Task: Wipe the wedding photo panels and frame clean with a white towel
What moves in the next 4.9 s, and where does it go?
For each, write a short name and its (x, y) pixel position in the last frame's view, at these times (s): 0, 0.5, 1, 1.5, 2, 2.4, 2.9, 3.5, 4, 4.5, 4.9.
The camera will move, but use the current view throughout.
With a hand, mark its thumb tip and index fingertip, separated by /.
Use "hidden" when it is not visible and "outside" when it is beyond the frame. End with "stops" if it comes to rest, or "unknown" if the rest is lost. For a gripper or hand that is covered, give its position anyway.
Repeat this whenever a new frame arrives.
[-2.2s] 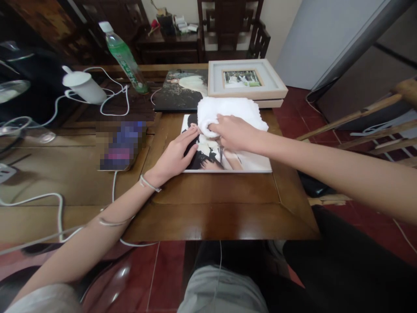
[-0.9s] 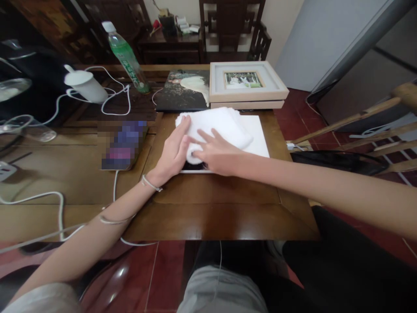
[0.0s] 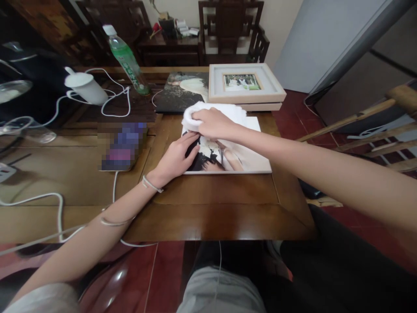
white towel: (215, 116) (235, 117) (260, 170) (247, 119) (246, 167) (259, 125) (219, 148) (235, 143) (232, 138) (272, 5) (322, 93)
wedding photo panel with white back and yellow stand: (225, 145) (225, 145) (225, 145) (225, 145) (225, 145) (225, 145) (225, 145) (225, 145) (237, 149) (267, 96) (264, 105)
right hand: (199, 124)/(194, 128) (232, 125)/(229, 129) (269, 199)/(249, 204) (250, 134)/(238, 138) (249, 199)/(226, 200) (254, 142)/(241, 139) (222, 174)/(204, 182) (217, 177)/(214, 167) (219, 167)/(206, 167) (242, 49)/(249, 38) (305, 69)/(284, 62)

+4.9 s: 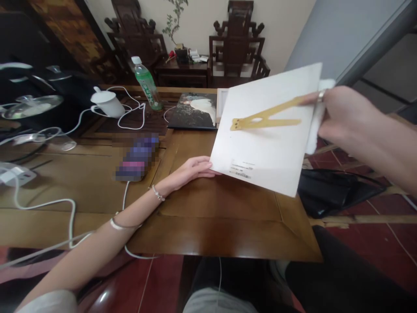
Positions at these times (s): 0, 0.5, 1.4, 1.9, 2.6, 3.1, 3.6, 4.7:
white towel: (317, 122) (275, 197) (300, 141) (304, 146) (255, 162) (258, 160) (261, 172) (265, 165)
wedding photo panel with white back and yellow stand: (266, 129) (251, 153) (223, 166) (221, 164) (219, 161) (226, 160) stops
left hand: (214, 163)/(220, 164) (203, 154)/(207, 142) (195, 152)/(200, 150) (197, 152)/(195, 148) (203, 160)/(189, 139) (205, 164)/(200, 147) (207, 165)/(206, 148) (207, 164)/(205, 148)
right hand: (301, 101)/(283, 95) (277, 160)/(269, 150) (303, 129)/(302, 123) (310, 126)/(328, 144) (256, 183)/(239, 183) (260, 181)/(238, 177) (260, 197)/(243, 196) (264, 187)/(242, 182)

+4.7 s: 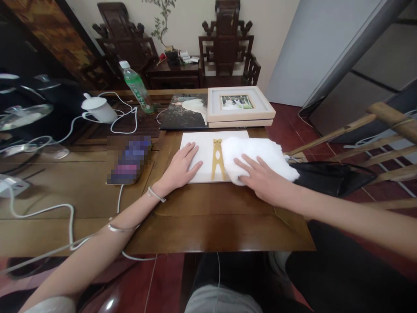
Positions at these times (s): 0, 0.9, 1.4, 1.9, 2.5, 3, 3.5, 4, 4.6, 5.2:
white towel: (257, 160) (257, 157) (251, 148) (260, 168) (242, 138) (235, 177) (227, 138) (232, 173) (228, 152) (226, 146)
right hand: (258, 181)/(236, 179) (259, 179)/(238, 176) (250, 165)/(232, 164) (261, 194)/(239, 190) (237, 154)/(220, 146) (230, 206)/(215, 204) (223, 154)/(206, 151) (224, 199)/(207, 196) (222, 175)/(206, 172) (220, 164)/(203, 161)

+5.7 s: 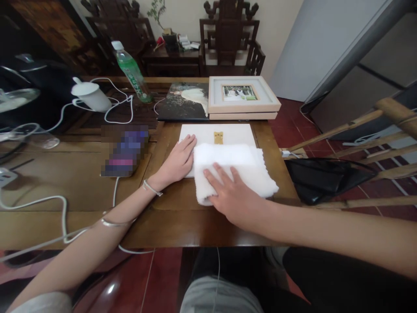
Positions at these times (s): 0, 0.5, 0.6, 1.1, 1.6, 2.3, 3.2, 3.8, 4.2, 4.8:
white towel: (233, 172) (221, 134) (212, 138) (229, 141) (201, 124) (265, 163) (262, 171) (249, 126) (260, 165) (250, 129)
left hand: (194, 153)/(199, 140) (187, 139)/(191, 130) (178, 135)/(185, 125) (197, 150)/(200, 138) (197, 153)/(201, 147) (195, 152)/(199, 148) (197, 154)/(198, 144) stops
right hand: (218, 197)/(209, 196) (208, 151)/(196, 147) (201, 161)/(189, 158) (225, 158)/(213, 162) (190, 133)/(185, 138) (265, 188)/(248, 187) (265, 199)/(249, 202) (250, 141)/(239, 145) (262, 190)/(247, 193) (251, 142)/(243, 146)

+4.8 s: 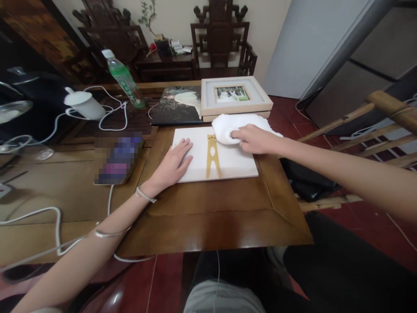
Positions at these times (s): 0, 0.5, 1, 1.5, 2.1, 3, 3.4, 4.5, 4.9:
white towel: (244, 129) (258, 162) (255, 153) (240, 123) (258, 167) (233, 160) (224, 133) (220, 149) (222, 161)
right hand: (245, 142)/(237, 146) (261, 183)/(246, 188) (258, 169)/(249, 175) (243, 134)/(237, 137) (258, 187)/(244, 192) (231, 184)/(209, 183) (218, 152)/(198, 147) (212, 173)/(195, 169) (213, 185)/(196, 184)

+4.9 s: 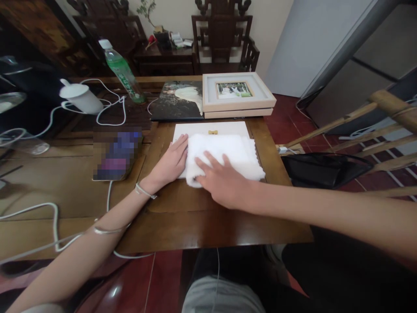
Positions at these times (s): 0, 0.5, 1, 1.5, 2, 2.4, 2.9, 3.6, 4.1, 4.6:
white towel: (223, 159) (221, 145) (222, 150) (204, 147) (221, 139) (194, 122) (228, 124) (256, 150) (243, 122) (262, 169)
left hand: (187, 151)/(192, 139) (188, 152)/(193, 138) (188, 152)/(193, 139) (169, 135)/(178, 124) (189, 149)/(193, 138) (190, 151)/(194, 143) (190, 152)/(193, 140) stops
right hand: (213, 182)/(196, 181) (212, 167)/(195, 163) (215, 171)/(197, 168) (197, 172)/(184, 174) (211, 158)/(200, 161) (181, 133)/(176, 137) (220, 127)/(216, 130) (262, 167)/(250, 173) (246, 133)/(239, 138) (268, 190)/(254, 198)

